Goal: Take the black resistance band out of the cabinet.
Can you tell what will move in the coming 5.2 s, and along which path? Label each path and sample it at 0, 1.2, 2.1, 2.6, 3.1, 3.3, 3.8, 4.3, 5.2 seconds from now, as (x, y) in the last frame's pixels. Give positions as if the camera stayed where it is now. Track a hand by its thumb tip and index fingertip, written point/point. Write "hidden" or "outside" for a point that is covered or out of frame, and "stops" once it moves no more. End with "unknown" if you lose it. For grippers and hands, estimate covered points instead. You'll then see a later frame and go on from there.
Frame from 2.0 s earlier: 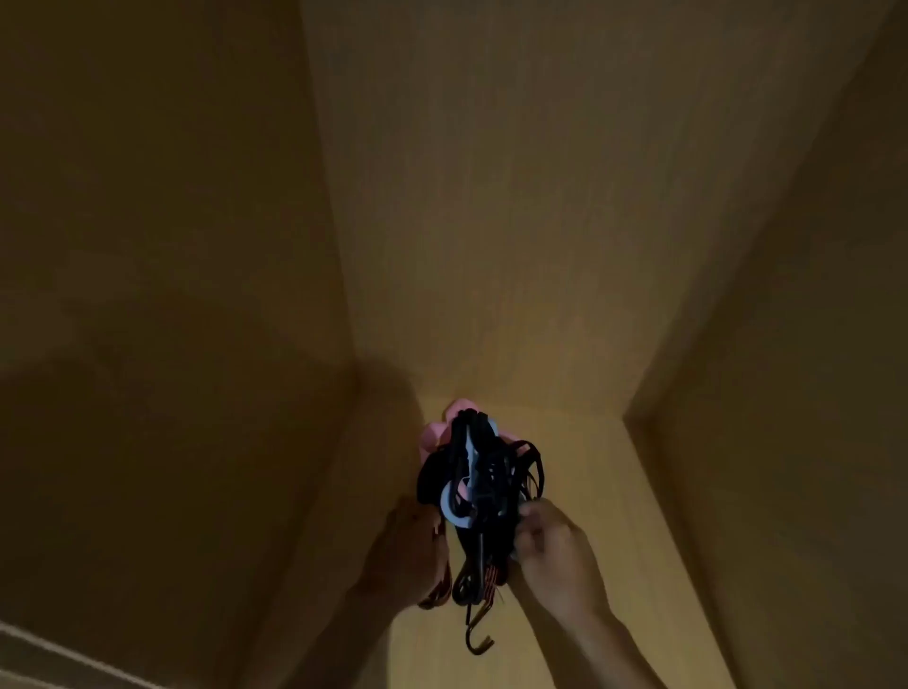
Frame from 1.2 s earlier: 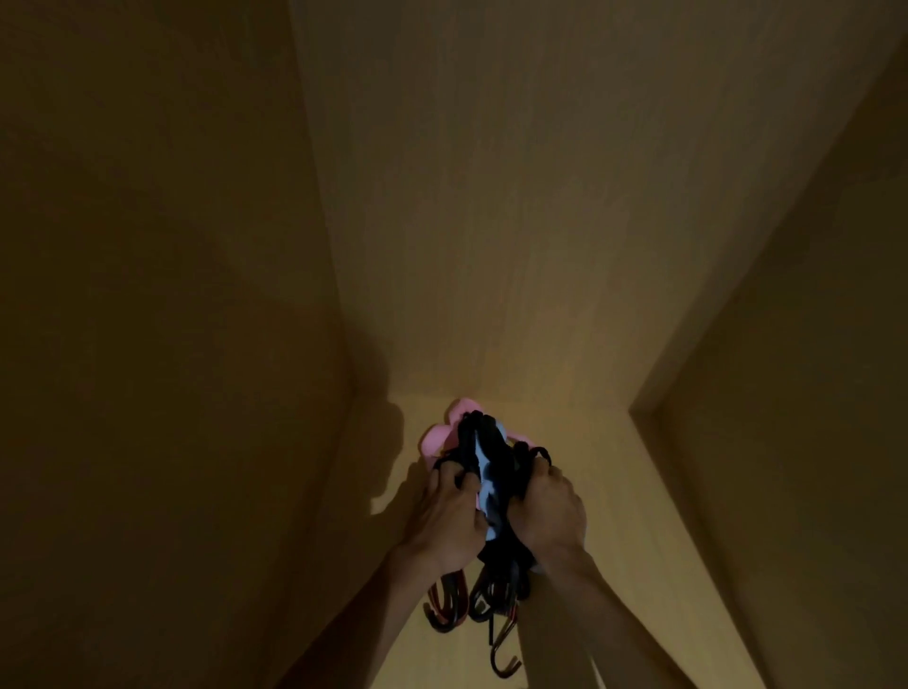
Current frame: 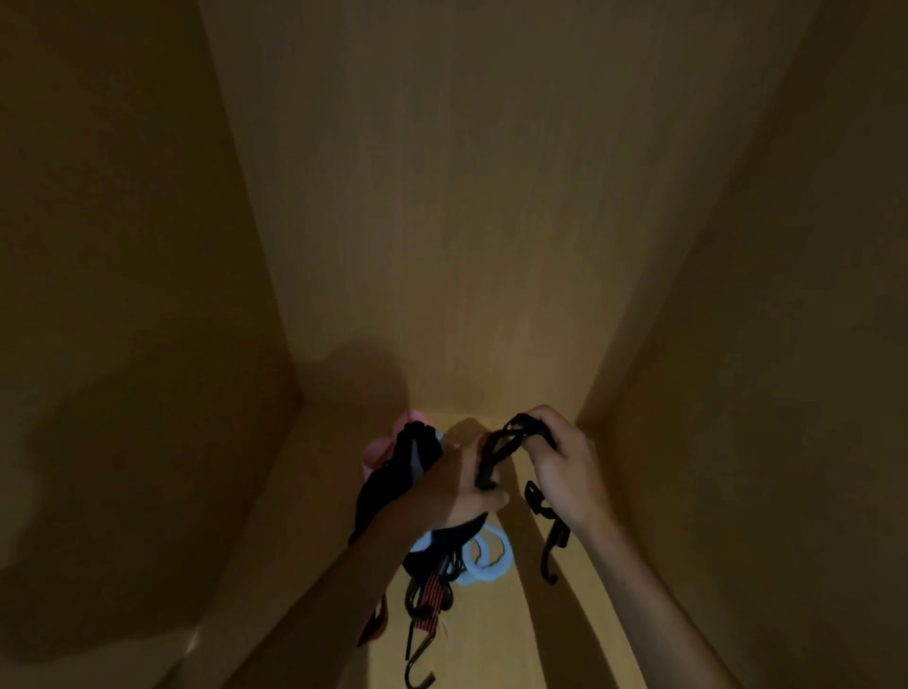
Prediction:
black elastic cord with hooks: (516, 432) (443, 421) (613, 519) (593, 529) (587, 546) stops
black elastic cord with hooks: (418, 446) (418, 446) (418, 446) (418, 446) (418, 446) (423, 447) (440, 427) (451, 436) (464, 430)
left hand: (509, 489)/(512, 451) (459, 396)/(456, 395) (464, 451)/(466, 450) (407, 460)/(399, 468) (398, 467)/(407, 470) (397, 460)/(398, 474) (408, 450)/(406, 439) (427, 436)/(422, 430) (442, 434)/(455, 432)
right hand: (526, 431)/(515, 440) (424, 481)/(425, 470) (629, 551)/(642, 542) (576, 555)/(633, 528) (436, 481)/(455, 454) (432, 484)/(449, 454) (462, 444)/(457, 442) (433, 467)/(453, 421) (485, 449)/(487, 453)

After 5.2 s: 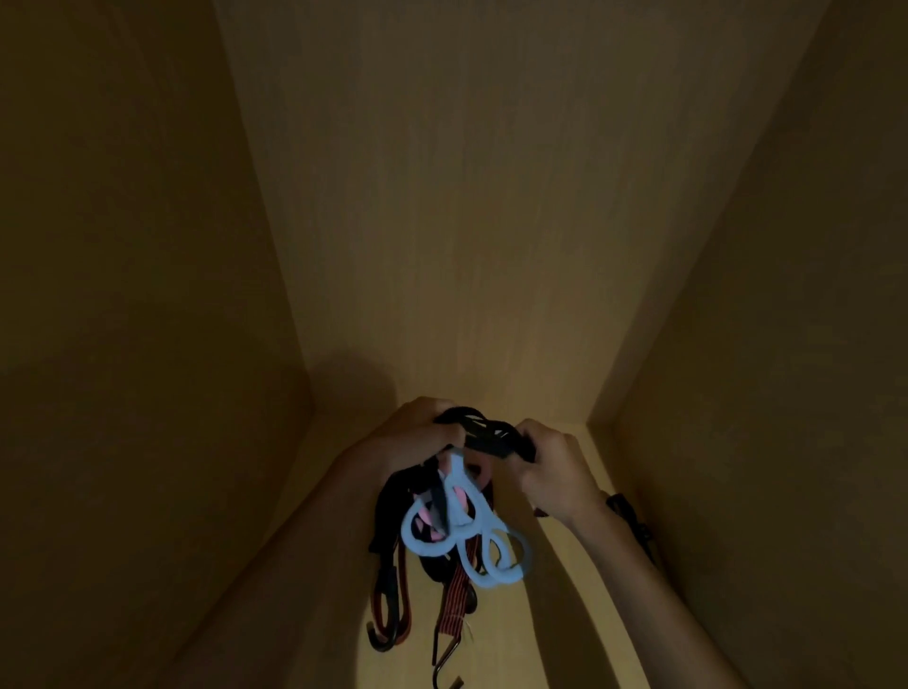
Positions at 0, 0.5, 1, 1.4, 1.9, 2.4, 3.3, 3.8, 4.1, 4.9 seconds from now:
black elastic cord with hooks: (490, 432) (494, 435) (507, 455) (519, 492) (653, 539) (633, 552) (623, 585) stops
black flat strap with hooks: (389, 520) (389, 520) (389, 520) (389, 520) (389, 520) (389, 520) (383, 464) (401, 437) (423, 427) (427, 448)
left hand: (463, 437)/(476, 435) (485, 441)/(494, 436) (493, 415)/(504, 414) (489, 427)/(501, 433) (474, 456)/(478, 459) (426, 442)/(431, 460) (402, 459)/(413, 452) (406, 450)/(408, 424) (426, 429)/(426, 430) (410, 443)/(415, 442)
right hand: (506, 451)/(508, 455) (497, 454)/(505, 468) (455, 492)/(461, 483) (467, 530)/(470, 510) (655, 540)/(671, 549) (619, 564)/(678, 543) (404, 498)/(409, 443) (438, 436)/(449, 441) (438, 440)/(446, 433) (440, 554)/(440, 547)

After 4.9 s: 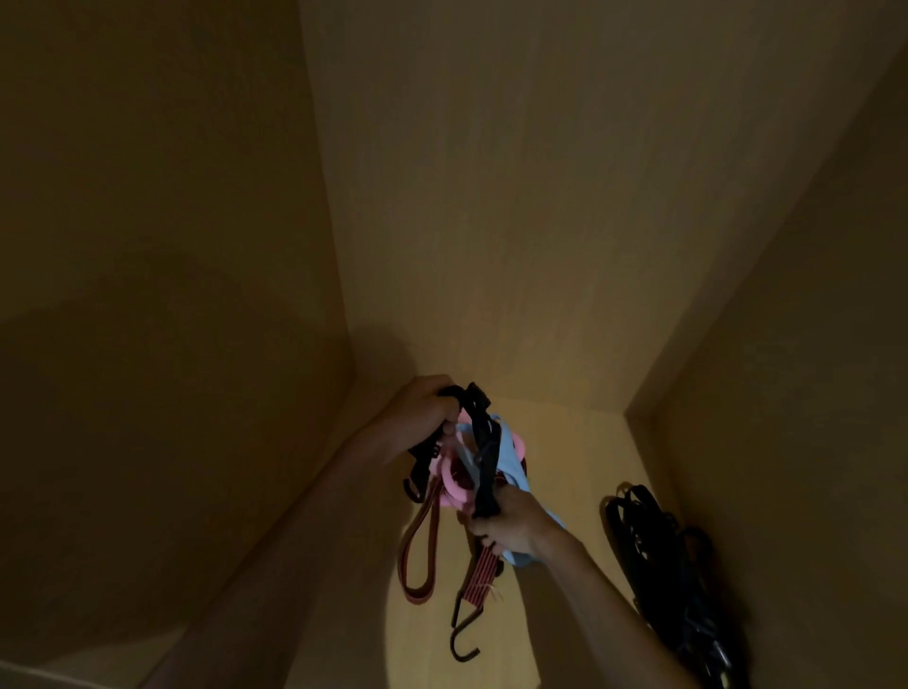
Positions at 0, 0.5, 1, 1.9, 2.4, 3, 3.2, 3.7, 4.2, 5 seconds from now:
black flat strap with hooks: (477, 412) (476, 440) (474, 476) (511, 386) (514, 415) (666, 464) (682, 516) (671, 534) (675, 556) hidden
left hand: (449, 414)/(454, 413) (460, 442)/(462, 439) (449, 479)/(456, 478) (492, 390)/(495, 379) (512, 396)/(512, 383) (504, 403)/(508, 395) (504, 414)/(508, 407) (465, 434)/(466, 445) (450, 453)/(455, 466) (453, 460)/(457, 465)
right hand: (469, 524)/(469, 518) (492, 536)/(486, 525) (485, 554)/(479, 546) (513, 422)/(525, 437) (475, 461)/(479, 447) (661, 495)/(679, 497) (667, 535)/(689, 546) (648, 549)/(706, 530) (549, 512)/(542, 496) (526, 478)/(514, 454)

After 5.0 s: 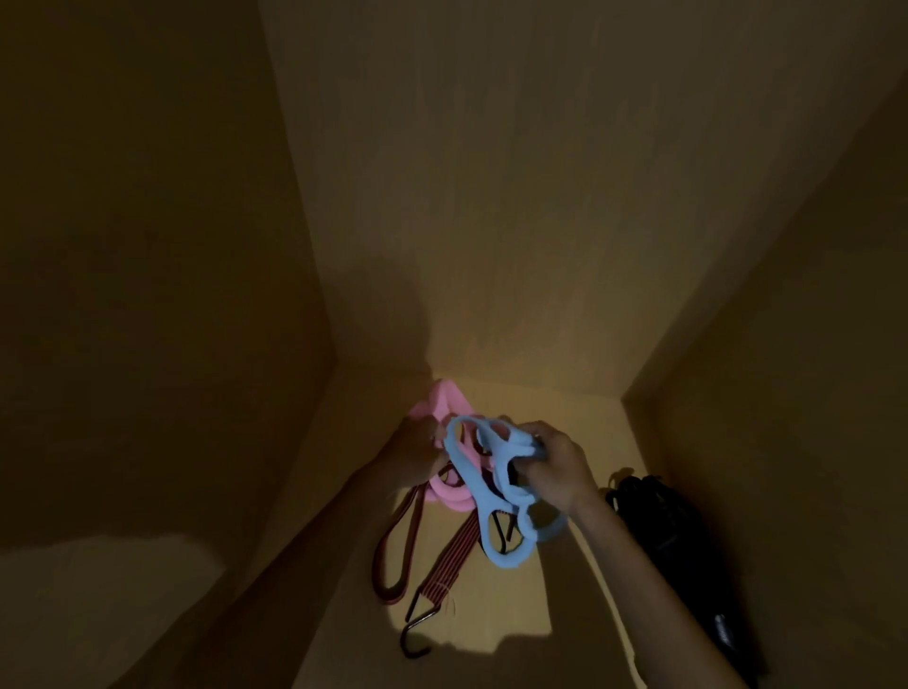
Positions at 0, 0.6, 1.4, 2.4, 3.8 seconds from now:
blue figure-eight resistance bands: (497, 476) (503, 459) (496, 454) (384, 505) (413, 499)
red striped strap with hooks: (451, 558) (451, 558) (451, 558) (451, 558) (518, 386)
left hand: (445, 442)/(449, 448) (489, 452)/(505, 425) (483, 390)/(486, 393) (393, 405)/(377, 400) (493, 396)/(491, 396)
right hand: (519, 460)/(507, 435) (516, 449)/(507, 419) (499, 441)/(492, 412) (382, 516)/(389, 536) (542, 398)/(537, 385)

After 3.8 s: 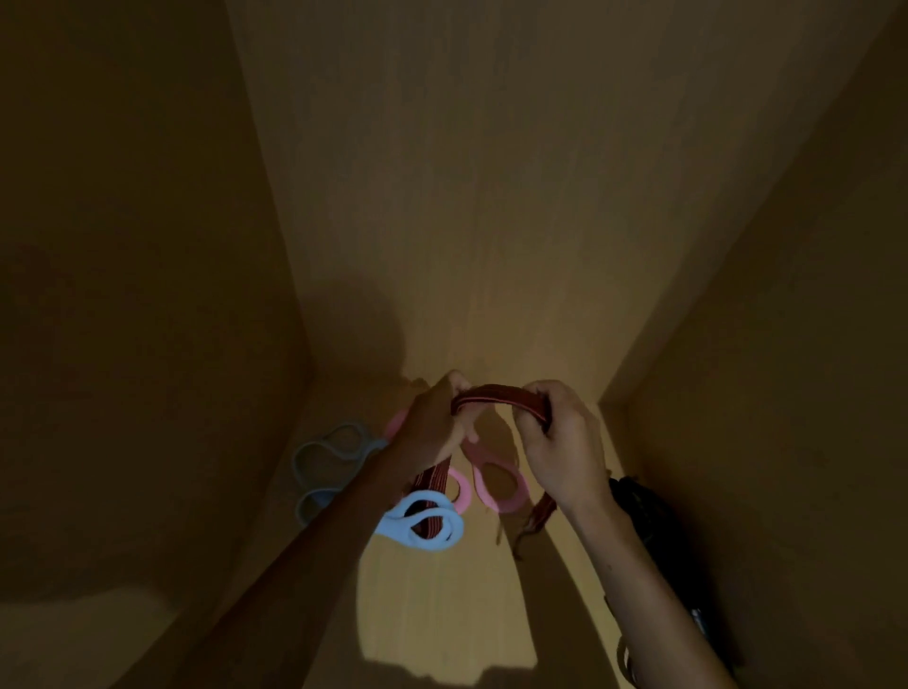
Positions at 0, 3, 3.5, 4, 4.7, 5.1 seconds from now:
blue figure-eight resistance bands: (397, 514) (398, 537) (375, 537) (409, 468) (427, 442) (427, 491)
red striped strap with hooks: (499, 398) (540, 559) stops
left hand: (477, 407)/(474, 407) (385, 483)/(395, 480) (365, 511)/(375, 515) (382, 489)/(376, 465) (411, 434)/(408, 436) (429, 421)/(431, 441)
right hand: (524, 408)/(519, 395) (452, 503)/(445, 475) (387, 557)/(397, 504) (443, 461)/(439, 458) (454, 461)/(452, 454) (392, 510)/(405, 477)

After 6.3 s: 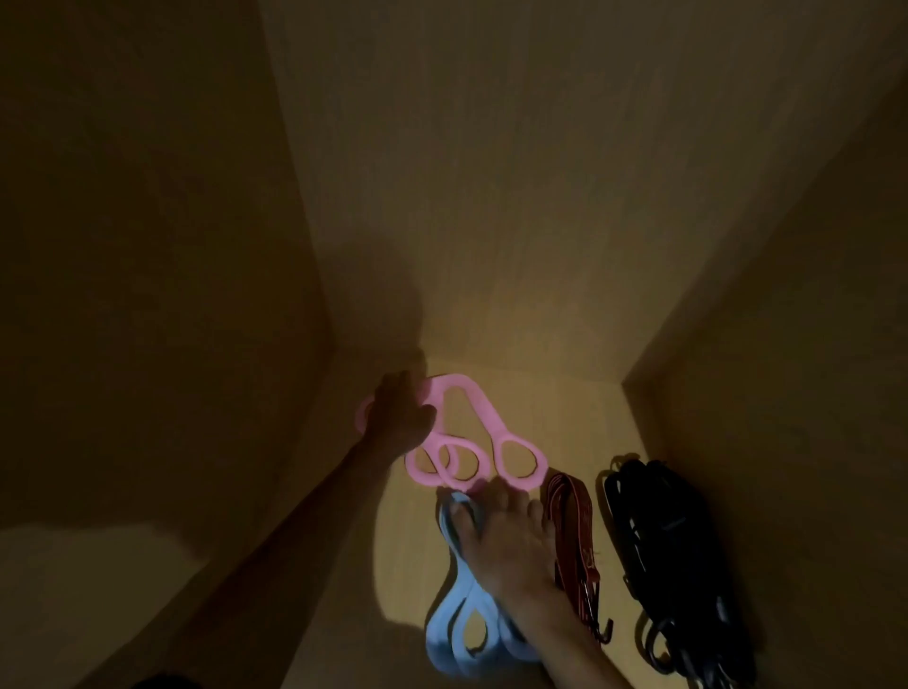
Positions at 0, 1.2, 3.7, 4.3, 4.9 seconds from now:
blue figure-eight resistance bands: (468, 597) (477, 622) (486, 625) (491, 622) (450, 568)
pink figure-eight resistance bands: (457, 429) (426, 421) (319, 528) (318, 538) (318, 538)
left hand: (429, 408)/(415, 383) (446, 397)/(431, 382) (349, 506)/(310, 466) (470, 519)/(442, 492) (444, 487)/(423, 463)
right hand: (456, 496)/(492, 479) (442, 382)/(448, 384) (459, 487)/(456, 502) (474, 526)/(491, 532) (469, 502)/(473, 515)

